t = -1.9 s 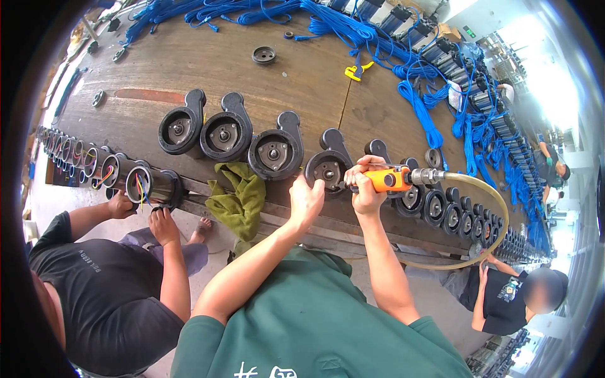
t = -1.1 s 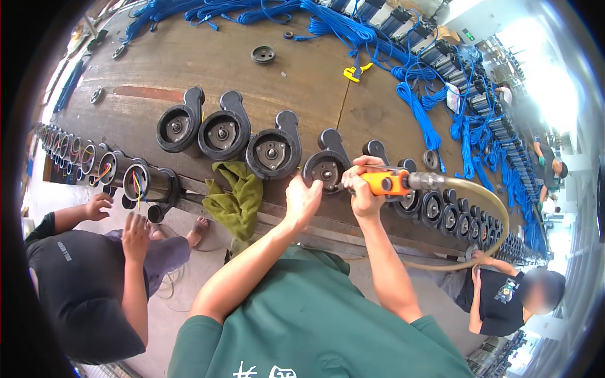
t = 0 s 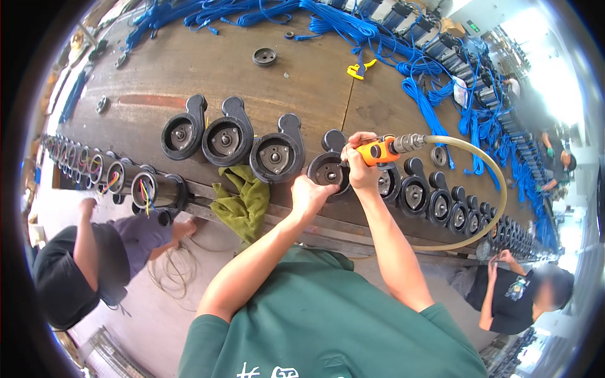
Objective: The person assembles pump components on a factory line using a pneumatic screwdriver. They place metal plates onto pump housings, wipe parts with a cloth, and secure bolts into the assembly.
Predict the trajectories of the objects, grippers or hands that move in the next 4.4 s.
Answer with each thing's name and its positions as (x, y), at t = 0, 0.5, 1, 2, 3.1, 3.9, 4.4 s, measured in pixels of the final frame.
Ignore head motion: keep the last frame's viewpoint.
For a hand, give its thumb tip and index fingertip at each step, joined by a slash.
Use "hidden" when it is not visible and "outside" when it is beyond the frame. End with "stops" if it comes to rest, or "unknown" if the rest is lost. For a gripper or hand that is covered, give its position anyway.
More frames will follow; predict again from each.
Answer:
orange pneumatic screwdriver: (377, 152) (441, 207) (444, 210) (432, 176) (430, 170) (420, 189) (429, 181)
left hand: (334, 185)/(323, 178) (362, 191)/(362, 176) (364, 189)/(376, 167) (361, 191)/(364, 175) (362, 189)/(364, 176) (363, 187)/(364, 175) (368, 204)/(359, 201)
right hand: (348, 148)/(352, 139) (420, 189)/(428, 178) (427, 193)/(434, 184) (412, 164)/(415, 155) (406, 161)/(409, 151) (397, 181)/(402, 174) (404, 171)/(408, 160)

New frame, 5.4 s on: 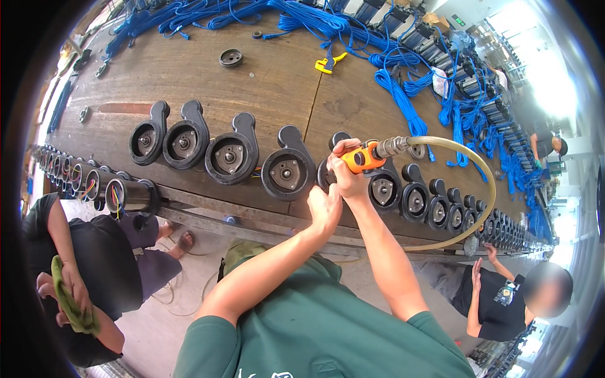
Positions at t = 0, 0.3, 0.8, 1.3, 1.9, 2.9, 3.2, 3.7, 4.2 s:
orange pneumatic screwdriver: (360, 159) (362, 157) (398, 184) (386, 185) (403, 157) (395, 160) (387, 157) (452, 204) (450, 212)
left hand: (335, 185)/(330, 187) (335, 184)/(330, 187) (332, 184)/(328, 188) (334, 185)/(328, 191) (341, 186)/(332, 187) (342, 191)/(331, 192) (341, 190)/(331, 193) (371, 213)/(370, 204) (370, 199)/(379, 176)
right hand: (333, 157)/(338, 150) (335, 155)/(340, 145) (374, 174)/(376, 164) (359, 177)/(364, 171) (376, 153)/(379, 140) (369, 154)/(372, 144) (360, 152)/(364, 144) (430, 190)/(437, 178) (432, 202)/(437, 193)

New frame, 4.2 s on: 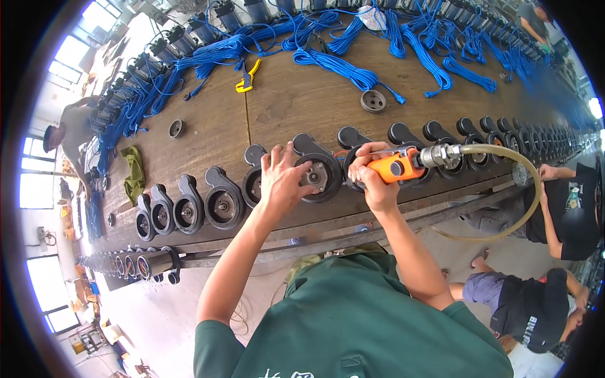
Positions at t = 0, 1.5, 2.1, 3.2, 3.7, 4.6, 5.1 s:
orange pneumatic screwdriver: (395, 167) (348, 135) (337, 138) (357, 157) (348, 166) (345, 167) (329, 150)
left hand: (313, 191)/(311, 164) (314, 190)/(307, 178) (314, 189)/(306, 180) (311, 186)/(309, 179) (312, 184)/(308, 177) (316, 184)/(315, 186) (316, 185)/(313, 186)
right hand: (359, 168)/(360, 154) (319, 142)/(320, 132) (313, 146)/(313, 136) (329, 165)/(328, 154) (322, 174)/(319, 162) (320, 176)/(317, 162) (301, 161)/(297, 148)

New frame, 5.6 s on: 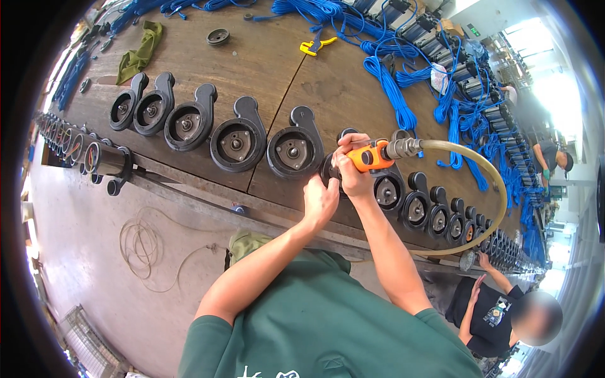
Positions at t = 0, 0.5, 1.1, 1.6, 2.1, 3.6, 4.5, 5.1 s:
orange pneumatic screwdriver: (369, 157) (370, 156) (404, 154) (403, 153) (395, 153) (451, 230) (444, 204) (430, 194)
left hand: (335, 176)/(325, 176) (337, 175)/(324, 174) (333, 178)/(325, 176) (333, 179)/(324, 178) (332, 177)/(323, 177) (378, 204)/(379, 190) (376, 202)/(387, 179) (373, 202)/(374, 182)
right hand: (339, 154)/(343, 145) (339, 153)/(344, 144) (378, 147)/(381, 135) (376, 147)/(379, 136) (370, 148)/(373, 137) (434, 213)/(441, 201) (426, 194)/(431, 183) (411, 185)/(415, 175)

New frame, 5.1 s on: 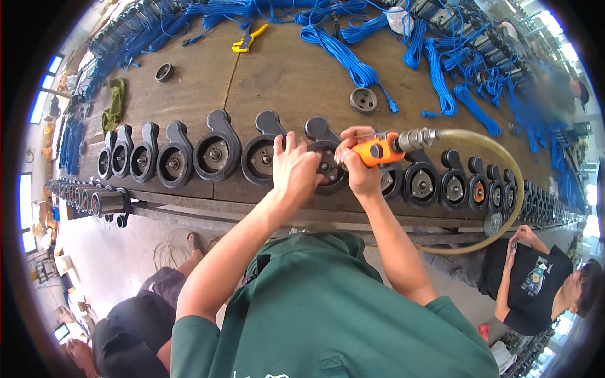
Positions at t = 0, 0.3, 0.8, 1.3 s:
orange pneumatic screwdriver: (377, 152) (383, 134) (364, 127) (385, 156)
right hand: (344, 148)/(347, 135) (351, 130)/(352, 117) (332, 130)/(337, 119) (351, 155)/(350, 141)

